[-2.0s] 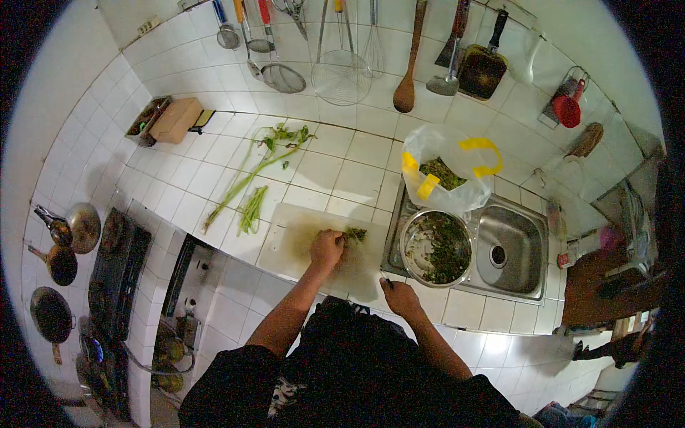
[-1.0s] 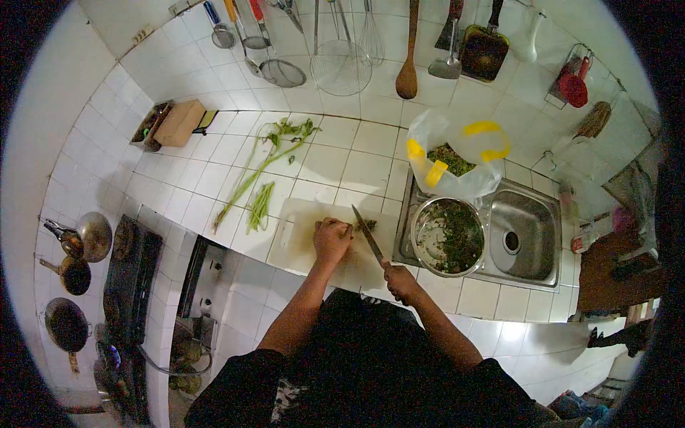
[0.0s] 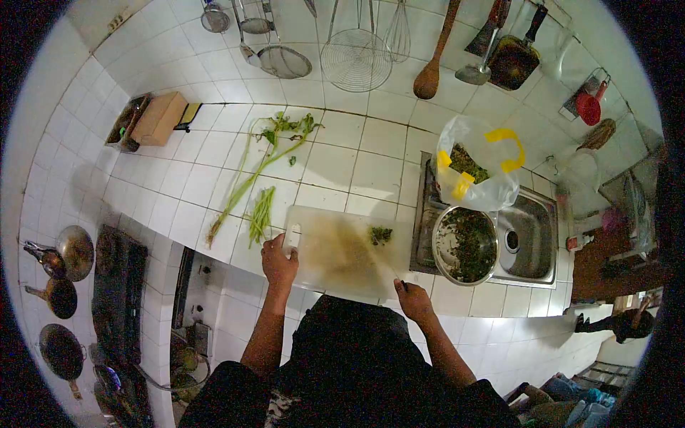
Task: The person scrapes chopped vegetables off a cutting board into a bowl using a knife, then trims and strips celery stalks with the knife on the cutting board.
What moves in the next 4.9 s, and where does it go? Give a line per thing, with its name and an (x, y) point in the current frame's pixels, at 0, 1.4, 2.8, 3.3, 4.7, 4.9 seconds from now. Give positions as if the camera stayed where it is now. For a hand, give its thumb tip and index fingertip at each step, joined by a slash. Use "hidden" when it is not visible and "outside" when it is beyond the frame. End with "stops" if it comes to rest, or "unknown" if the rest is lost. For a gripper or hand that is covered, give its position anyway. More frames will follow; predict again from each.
kitchen knife: (384, 264) (429, 280) (482, 269) (467, 265) (379, 241) (380, 240)
white plastic cutting board: (345, 254) (379, 256) (398, 265) (341, 251) (355, 245) (355, 245)
small heap of chopped celery leaves: (380, 235) (404, 236) hidden hidden hidden hidden
thin celery stalk: (245, 152) (245, 152) (245, 152) (245, 152) (245, 152) (239, 165)
left hand: (292, 250)/(284, 234) (322, 251)/(319, 247) (350, 265)/(346, 255) (286, 257)/(283, 246) (230, 198)/(221, 191) (226, 200)/(220, 197)
right hand: (398, 286)/(398, 286) (447, 310)/(448, 317) (494, 288)/(489, 296) (480, 292)/(476, 298) (379, 260)/(384, 262) (383, 259)/(387, 263)

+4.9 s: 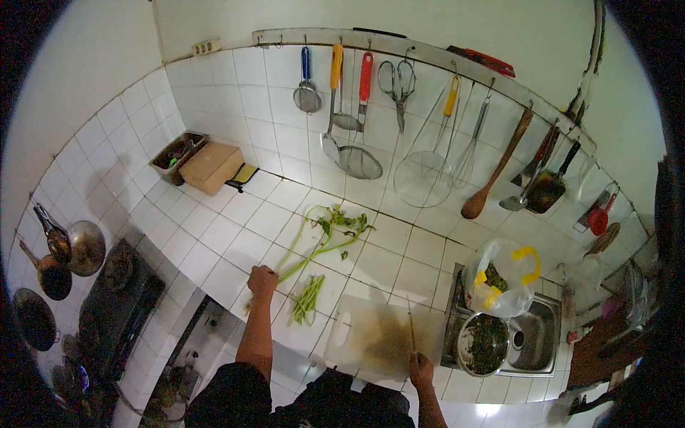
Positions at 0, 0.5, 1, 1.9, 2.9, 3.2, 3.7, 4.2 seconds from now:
kitchen knife: (413, 337) (412, 334) (400, 299) (478, 262) (507, 322) (521, 317) (504, 306) (445, 292)
thin celery stalk: (291, 245) (281, 239) (320, 256) (445, 304) (477, 377) (482, 354) (463, 347) (418, 336)
left hand: (275, 275)/(269, 270) (270, 263)/(266, 261) (324, 284)/(321, 282) (401, 297)/(396, 275) (375, 283)/(379, 280) (378, 274)/(378, 269) (415, 310)/(414, 288) (385, 333)/(386, 326)
right hand: (415, 353)/(415, 357) (410, 354)/(412, 359) (399, 336)/(403, 339) (474, 314)/(470, 306) (492, 380)/(494, 374) (504, 363)/(503, 366) (487, 353)/(486, 354) (439, 334)/(440, 333)

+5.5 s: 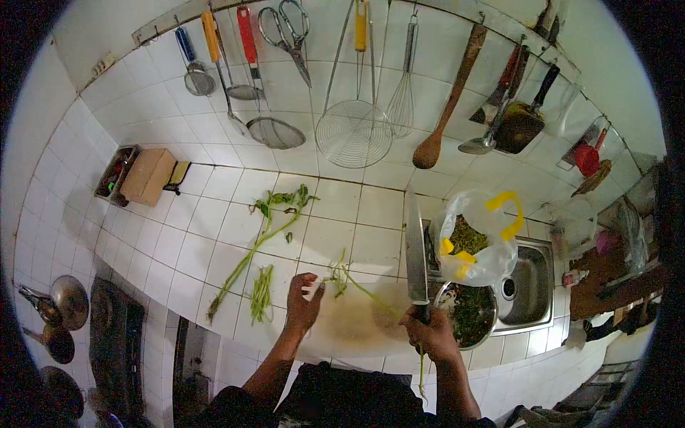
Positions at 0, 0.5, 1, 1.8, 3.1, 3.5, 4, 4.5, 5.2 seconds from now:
kitchen knife: (417, 262) (391, 292) (405, 332) (388, 347) (411, 337) (405, 344) (383, 352) (384, 353) (386, 367)
thin celery stalk: (392, 308) (376, 291) (372, 304) (374, 321) (369, 322) (374, 324) (370, 326) (362, 325) (367, 328)
left hand: (322, 286)/(313, 278) (380, 299)/(385, 297) (364, 312)/(365, 311) (360, 332)/(359, 325) (361, 330)/(358, 326) (364, 335)/(360, 332) (359, 336)/(355, 331) (362, 327)/(356, 323) (355, 340)/(353, 333)
right hand: (406, 318)/(408, 322) (385, 338)/(387, 343) (400, 355)/(397, 358) (392, 365)/(392, 370) (415, 359)/(412, 363) (408, 367)/(405, 370) (390, 370)/(392, 375) (394, 372)/(394, 376) (393, 384)/(393, 385)

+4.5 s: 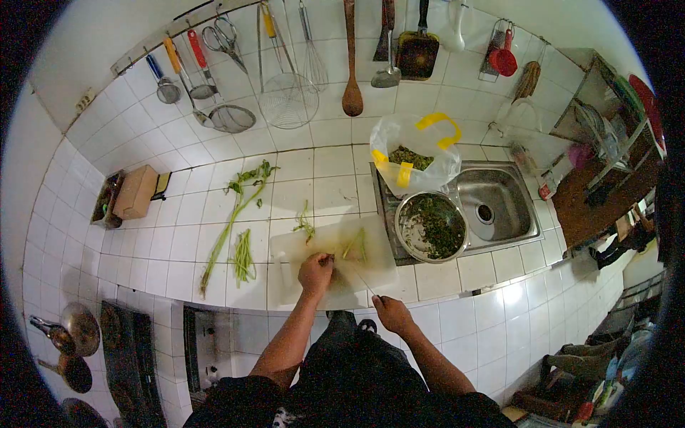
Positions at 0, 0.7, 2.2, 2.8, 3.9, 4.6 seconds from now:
kitchen knife: (362, 281) (365, 292) (382, 286) (377, 281) (333, 279) (335, 281)
thin celery stalk: (333, 258) (339, 259) (348, 253) (332, 259) (318, 258) (319, 257)
left hand: (332, 258)/(328, 257) (330, 274)/(327, 267) (342, 258)/(348, 248) (330, 261)/(328, 255) (313, 261)/(312, 257) (314, 262)/(312, 258)
right hand: (376, 298)/(381, 307) (376, 307)/(380, 314) (392, 303)/(393, 309) (386, 295)/(390, 303) (340, 295)/(350, 304) (342, 295)/(351, 306)

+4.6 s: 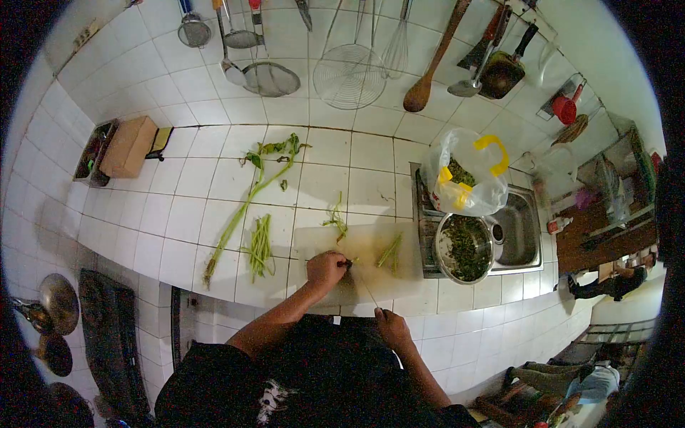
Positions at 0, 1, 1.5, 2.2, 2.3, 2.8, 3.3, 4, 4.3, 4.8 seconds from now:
kitchen knife: (369, 291) (368, 294) (366, 291) (366, 295) (363, 294) (365, 296) (353, 287) (362, 295) (366, 294) (363, 301)
thin celery stalk: (352, 261) (352, 263) (352, 264) (352, 264) (351, 264) (351, 265) (346, 267) (351, 265) (349, 265) (343, 271)
left hand: (346, 266)/(343, 261) (345, 268)/(344, 263) (345, 267)/(342, 262) (343, 271)/(341, 265) (342, 270)/(340, 265) (343, 272)/(342, 267) (341, 272)/(339, 268) (341, 273)/(339, 267) (340, 272)/(339, 267) (334, 277)/(335, 270)
right hand: (378, 309)/(381, 317) (379, 312)/(381, 319) (375, 308)/(378, 317) (376, 312)/(379, 322) (374, 310)/(377, 320) (376, 316)/(380, 323) (367, 309)/(369, 317) (371, 313)/(374, 321) (374, 312)/(378, 320) (371, 321)/(374, 328)

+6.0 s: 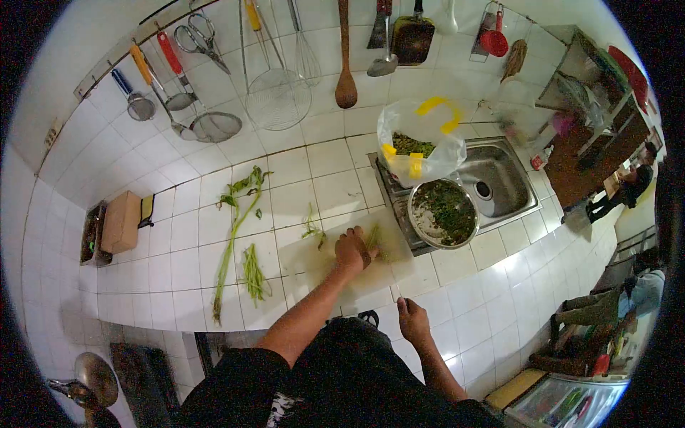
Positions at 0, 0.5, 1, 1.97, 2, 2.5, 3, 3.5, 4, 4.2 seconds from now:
kitchen knife: (396, 284) (404, 283) (407, 279) (354, 285) (354, 283) (392, 257) (406, 259) (402, 260) (393, 257) (398, 251)
small bunch of cut celery stems: (374, 240) (370, 237) (383, 239) (298, 280) (300, 280) (309, 284) (315, 287) stops
left hand: (374, 246)/(361, 234) (373, 243)/(365, 238) (380, 244)/(372, 235) (302, 289)/(300, 284) (303, 290)/(301, 284) (310, 293)/(306, 284) (317, 296)/(313, 287) stops
right hand: (401, 298)/(401, 306) (409, 301)/(410, 313) (417, 295)/(418, 303) (371, 299)/(379, 306) (371, 297)/(379, 304) (405, 279)/(404, 276) (415, 277)/(416, 287) (413, 276)/(416, 286) (405, 274)/(402, 287) (407, 271)/(408, 283)

